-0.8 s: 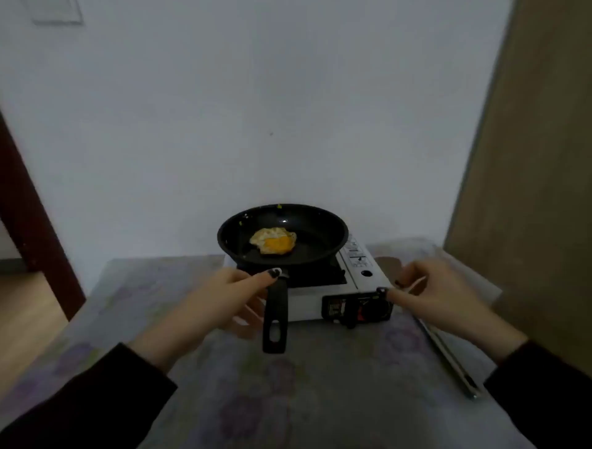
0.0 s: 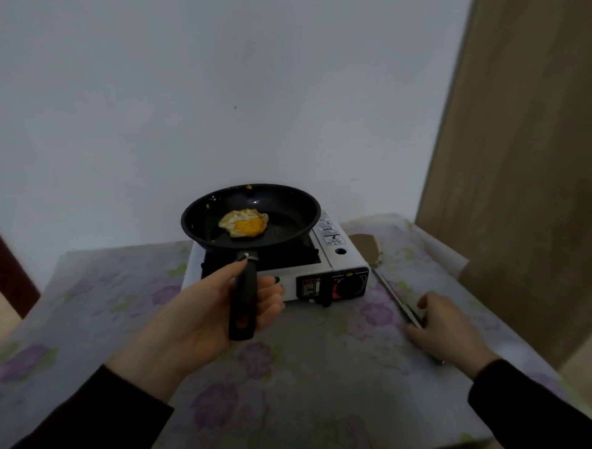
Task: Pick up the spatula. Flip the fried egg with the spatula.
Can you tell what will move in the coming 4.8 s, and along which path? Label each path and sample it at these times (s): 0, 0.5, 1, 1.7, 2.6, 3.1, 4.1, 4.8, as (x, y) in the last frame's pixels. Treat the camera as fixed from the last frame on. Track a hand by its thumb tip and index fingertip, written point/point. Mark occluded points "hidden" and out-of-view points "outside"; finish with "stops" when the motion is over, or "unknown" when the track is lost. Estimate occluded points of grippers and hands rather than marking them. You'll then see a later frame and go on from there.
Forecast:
metal spatula: (390, 291) (391, 285) (394, 265) (349, 231) (299, 234) (291, 235) (266, 224) (290, 190)
fried egg: (244, 222) (244, 222) (241, 220) (239, 217) (238, 217) (239, 217) (236, 205) (252, 163)
left hand: (252, 261)/(281, 287) (253, 266)/(280, 279) (253, 274)/(278, 286) (255, 283)/(276, 303) (252, 280)/(275, 303) (255, 282)/(274, 304) (254, 276)/(273, 296) (255, 278)/(272, 295)
right hand: (405, 326)/(420, 312) (407, 316)/(418, 320) (416, 292)/(424, 311) (382, 253)/(389, 274) (337, 220)/(329, 222) (330, 218)/(346, 220) (289, 223)/(296, 236) (331, 209)/(320, 205)

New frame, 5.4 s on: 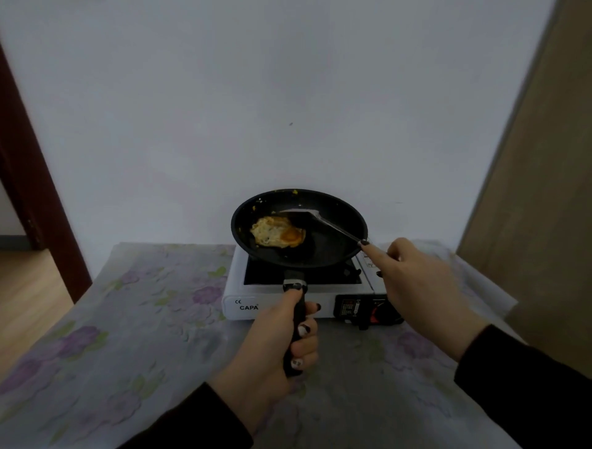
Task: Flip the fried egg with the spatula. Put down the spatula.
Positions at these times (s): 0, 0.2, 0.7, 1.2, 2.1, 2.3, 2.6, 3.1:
metal spatula: (339, 230) (345, 221) (385, 209) (430, 228) (436, 304) (436, 310) (434, 313) (436, 319)
right hand: (397, 278)/(371, 246) (396, 270)/(376, 241) (420, 245)/(414, 227) (468, 264)/(467, 247) (471, 339)/(462, 327) (468, 341)/(462, 332) (466, 345)/(459, 337) (462, 355)/(465, 368)

